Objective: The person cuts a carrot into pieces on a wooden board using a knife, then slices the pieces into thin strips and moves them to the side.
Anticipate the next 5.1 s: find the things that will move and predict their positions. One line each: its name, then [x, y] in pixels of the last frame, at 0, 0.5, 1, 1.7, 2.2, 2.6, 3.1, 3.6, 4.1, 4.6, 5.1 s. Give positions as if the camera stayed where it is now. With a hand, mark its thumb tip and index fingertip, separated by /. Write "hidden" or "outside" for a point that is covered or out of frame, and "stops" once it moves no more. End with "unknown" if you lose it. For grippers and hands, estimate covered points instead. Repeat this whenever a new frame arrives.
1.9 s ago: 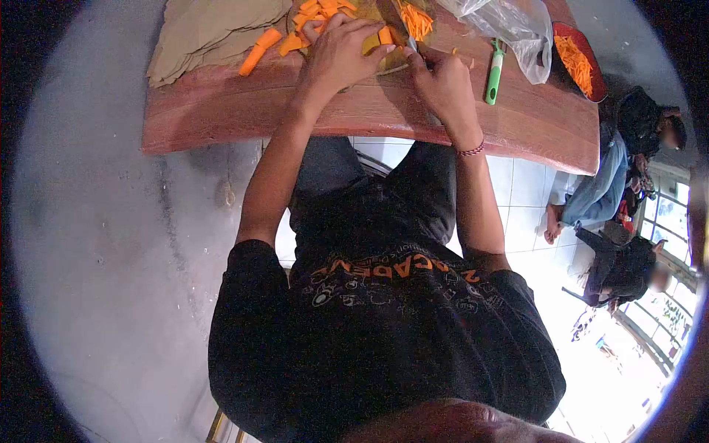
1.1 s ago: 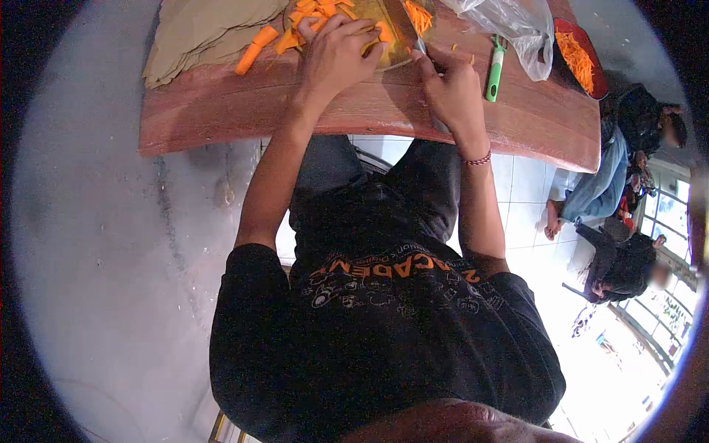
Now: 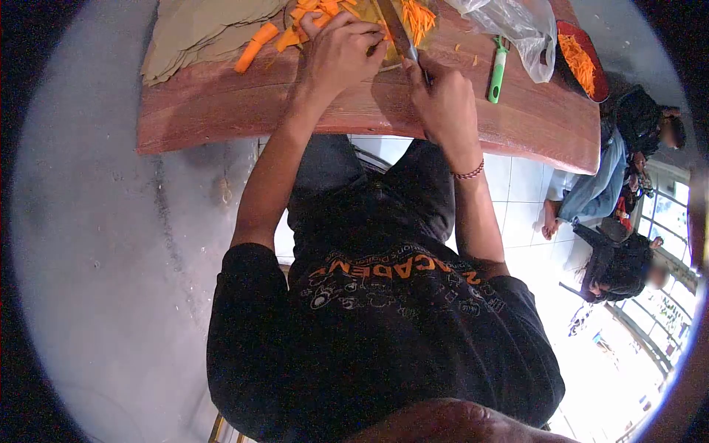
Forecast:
kitchen knife: [405, 44] [399, 27] [402, 38] [403, 43] [396, 23] [402, 34] [398, 43] [394, 20] [403, 34] [399, 44] [398, 24]
right hand: [409, 64]/[417, 71] [397, 42]/[407, 46] [410, 56]/[415, 59] [407, 60]/[414, 63] [390, 38]/[404, 43] [410, 50]/[413, 53] [400, 60]/[409, 63] [392, 37]/[403, 44] [408, 51]/[418, 60] [403, 62]/[413, 68] [399, 41]/[410, 49]

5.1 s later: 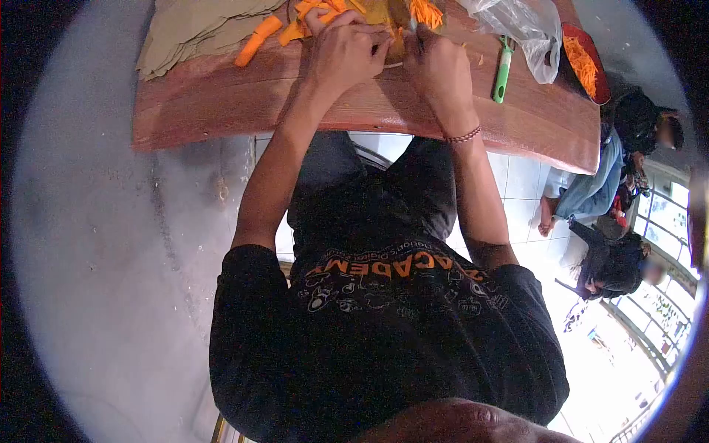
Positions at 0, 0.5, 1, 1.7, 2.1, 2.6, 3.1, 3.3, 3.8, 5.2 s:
kitchen knife: [407, 21] [415, 35] [406, 40] [406, 40] [406, 40] [401, 43] [407, 35] [408, 23] [404, 30] [428, 37]
left hand: [388, 43]/[383, 34] [390, 42]/[382, 31] [388, 47]/[385, 43] [390, 48]/[385, 43] [390, 47]/[384, 42] [389, 52]/[384, 45] [389, 54]/[388, 41] [389, 52]/[386, 41] [378, 36]/[381, 23] [349, 6]/outside
right hand: [407, 38]/[417, 46] [417, 52]/[424, 59] [410, 60]/[418, 66] [409, 61]/[418, 66] [411, 61]/[418, 63] [396, 68]/[414, 70] [401, 59]/[417, 63] [411, 39]/[424, 50] [407, 46]/[417, 54] [429, 57]/[433, 47]

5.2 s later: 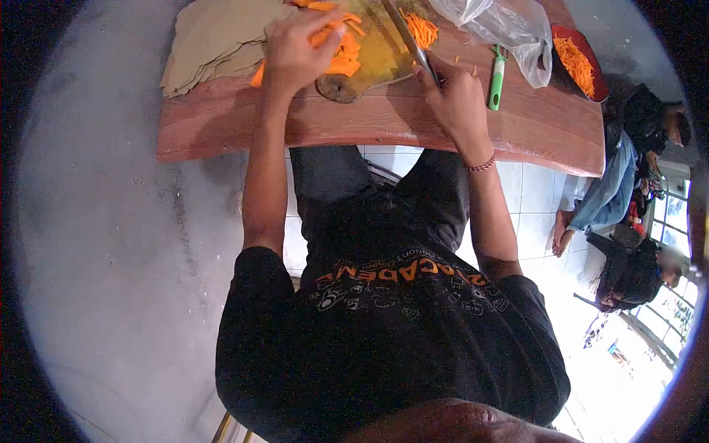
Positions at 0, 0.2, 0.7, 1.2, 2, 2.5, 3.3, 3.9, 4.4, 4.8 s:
kitchen knife: [417, 53] [410, 56] [406, 66] [404, 65] [413, 64] [419, 65] [410, 63] [410, 66] [408, 65] [399, 65]
carrot slice: hidden hidden hidden hidden [334, 32] [382, 66] [383, 52] stops
left hand: [343, 31]/[340, 12] [335, 73]/[331, 56] [337, 76]/[328, 68] [323, 46]/[318, 35] [344, 37]/[342, 27] [372, 66]/[377, 54] [381, 65]/[378, 51] [380, 65]/[378, 55] stops
right hand: [417, 71]/[422, 61] [415, 71]/[418, 74] [413, 81]/[414, 84] [412, 81]/[413, 83] [420, 83]/[422, 86] [426, 84]/[429, 83] [420, 79]/[420, 82] [417, 82]/[418, 82] [418, 81]/[419, 80] [404, 88]/[410, 84]

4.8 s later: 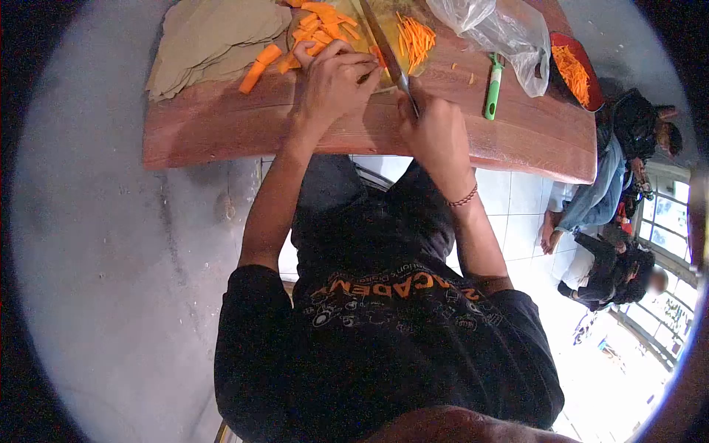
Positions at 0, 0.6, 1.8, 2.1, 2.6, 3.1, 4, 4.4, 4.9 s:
kitchen knife: [397, 73] [398, 55] [389, 46] [395, 65] [393, 74] [389, 47] [390, 77] [388, 76] [395, 69]
right hand: [402, 98]/[407, 93] [404, 73]/[410, 69] [393, 72]/[400, 66] [399, 84]/[406, 83] [395, 95]/[405, 93] [390, 70]/[400, 69] [393, 99]/[405, 100] [392, 102]/[404, 95] [397, 92]/[408, 87]

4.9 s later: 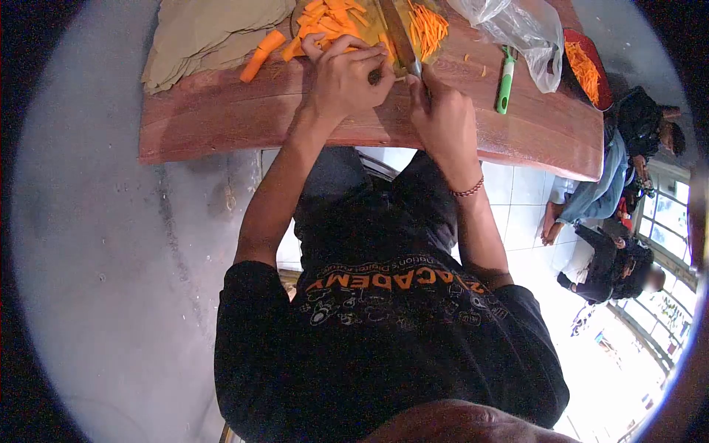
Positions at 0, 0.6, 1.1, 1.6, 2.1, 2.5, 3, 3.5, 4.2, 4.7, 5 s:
kitchen knife: [409, 59] [418, 61] [416, 66] [408, 43] [412, 58] [403, 42] [411, 59] [407, 75] [402, 71] [400, 43] [414, 37]
right hand: [411, 83]/[422, 79] [425, 83]/[427, 83] [421, 91]/[426, 79] [408, 71]/[420, 71] [413, 81]/[422, 78] [405, 68]/[417, 66] [420, 79]/[428, 86] [413, 102]/[421, 97] [409, 100]/[417, 94] [402, 69]/[413, 71] [410, 58]/[423, 62]

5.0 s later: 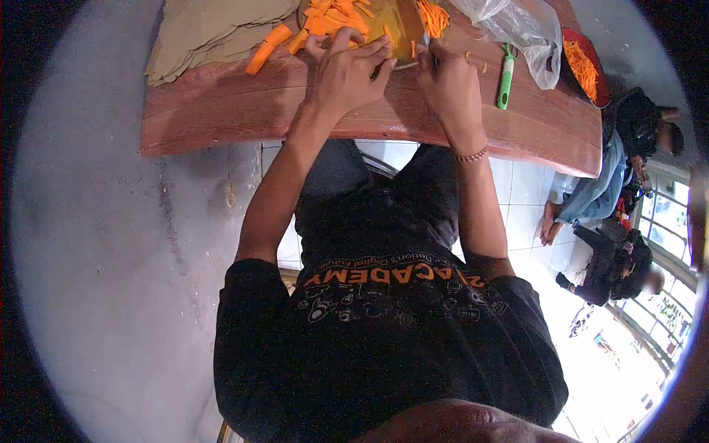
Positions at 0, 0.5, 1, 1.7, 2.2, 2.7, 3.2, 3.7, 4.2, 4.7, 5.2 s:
kitchen knife: [418, 33] [405, 53] [409, 23] [434, 32] [429, 37] [434, 41] [425, 44] [420, 45] [417, 47] [415, 20] [410, 43]
carrot slice: hidden hidden hidden hidden [358, 22] [396, 31] stops
left hand: [390, 63]/[385, 49] [391, 63]/[387, 47] [388, 71]/[385, 50] [342, 33]/[338, 20] [355, 29]/[354, 15] [398, 27]/[387, 17] [393, 44]/[387, 28] [394, 44]/[387, 32] [394, 43]/[387, 30] [391, 44]/[389, 33] [392, 47]/[389, 36]
right hand: [414, 53]/[426, 57] [405, 76]/[415, 74] [403, 45]/[416, 47] [431, 51]/[439, 57] [435, 55]/[435, 59] [438, 55]/[441, 61] [432, 62]/[434, 64] [428, 64]/[430, 68] [421, 71]/[426, 71] [418, 39]/[425, 41] [414, 70]/[421, 65]

